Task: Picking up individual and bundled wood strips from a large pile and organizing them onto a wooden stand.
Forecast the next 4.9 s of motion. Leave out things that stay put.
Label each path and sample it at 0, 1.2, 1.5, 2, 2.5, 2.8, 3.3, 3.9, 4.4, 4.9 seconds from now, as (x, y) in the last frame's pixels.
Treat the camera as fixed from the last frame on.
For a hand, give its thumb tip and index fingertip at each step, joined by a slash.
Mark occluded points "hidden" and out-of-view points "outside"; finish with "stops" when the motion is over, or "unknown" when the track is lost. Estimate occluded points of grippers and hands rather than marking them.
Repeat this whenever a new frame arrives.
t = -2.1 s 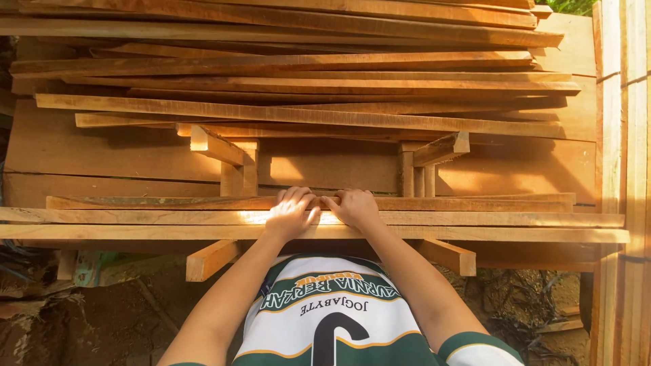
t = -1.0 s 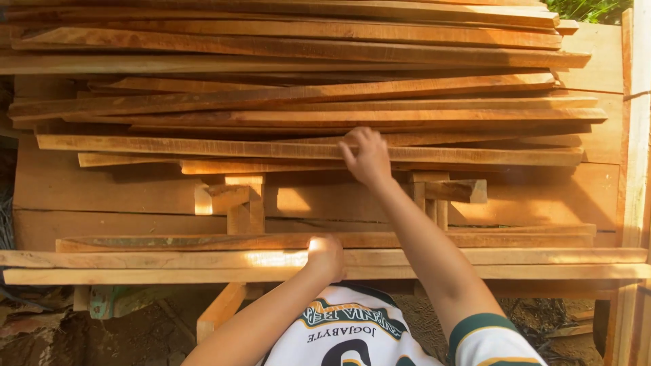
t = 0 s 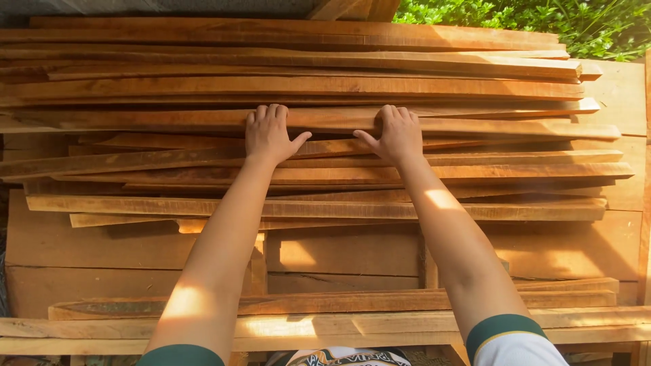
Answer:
long pale wood strip: hidden (299, 130) (308, 134) (334, 173) (341, 315) (325, 329) (316, 310) (323, 319) stops
reddish-brown wood strip: (317, 120) (322, 144) (330, 149) stops
left hand: (306, 134)/(284, 117) (295, 133)/(288, 125) (296, 141)/(289, 126) (295, 184)/(257, 176) (344, 325)/(309, 306) (340, 342)/(318, 316) (328, 318)/(320, 296) (325, 338)/(316, 305) stops
right hand: (359, 135)/(382, 120) (357, 128)/(377, 124) (355, 138)/(377, 131) (411, 167)/(425, 165) (385, 328)/(395, 301) (372, 343)/(380, 314) (357, 315)/(365, 294) (356, 319)/(365, 301) (361, 320)/(369, 304) (350, 325)/(359, 305)

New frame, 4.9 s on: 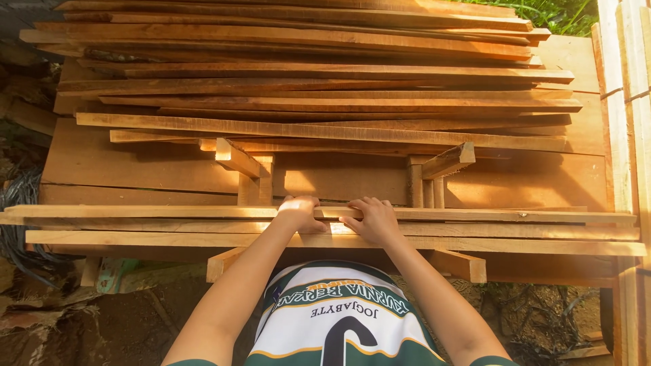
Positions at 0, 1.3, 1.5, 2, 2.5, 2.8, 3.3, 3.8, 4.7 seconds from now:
long pale wood strip: (321, 211) (321, 212) (319, 210) (318, 214) (321, 212) (322, 214) (330, 215) (334, 214) (338, 214)
left hand: (324, 232)/(316, 211) (322, 232)/(315, 210) (322, 230)/(315, 208) (322, 230)/(314, 210) (325, 229)/(314, 209) (329, 239)/(314, 209) (327, 252)/(321, 206) stops
right hand: (343, 219)/(351, 206) (346, 223)/(347, 208) (346, 220)/(347, 207) (345, 223)/(347, 210) (340, 215)/(338, 203) (338, 215)/(338, 210) (325, 209)/(353, 214) (323, 204)/(351, 212) (332, 208)/(353, 209)

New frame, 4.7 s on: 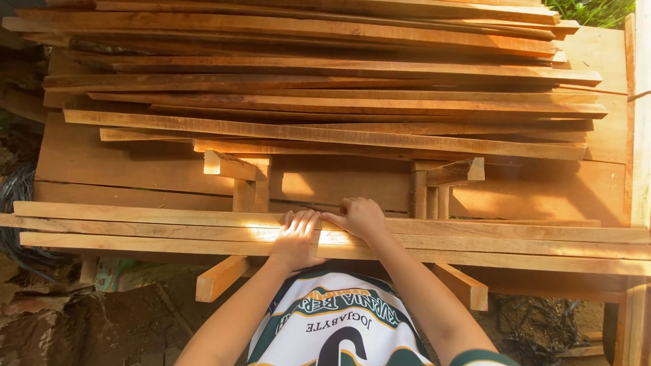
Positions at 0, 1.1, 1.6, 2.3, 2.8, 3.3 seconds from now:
long pale wood strip: (332, 222) (329, 226) (319, 227) (326, 221) (316, 188) (317, 194)
bundle of wood strips: (334, 241) (334, 241) (321, 244) (326, 238) (318, 204) (319, 211)
left hand: (323, 258)/(317, 213) (361, 229)/(345, 218) (385, 242)/(369, 232) (268, 255)/(273, 259) (271, 198)/(266, 207) (314, 234)/(288, 193)
right hand: (325, 217)/(346, 217) (385, 260)/(381, 278) (416, 238)/(391, 240) (403, 240)/(387, 239) (401, 198)/(389, 205) (350, 232)/(375, 202)

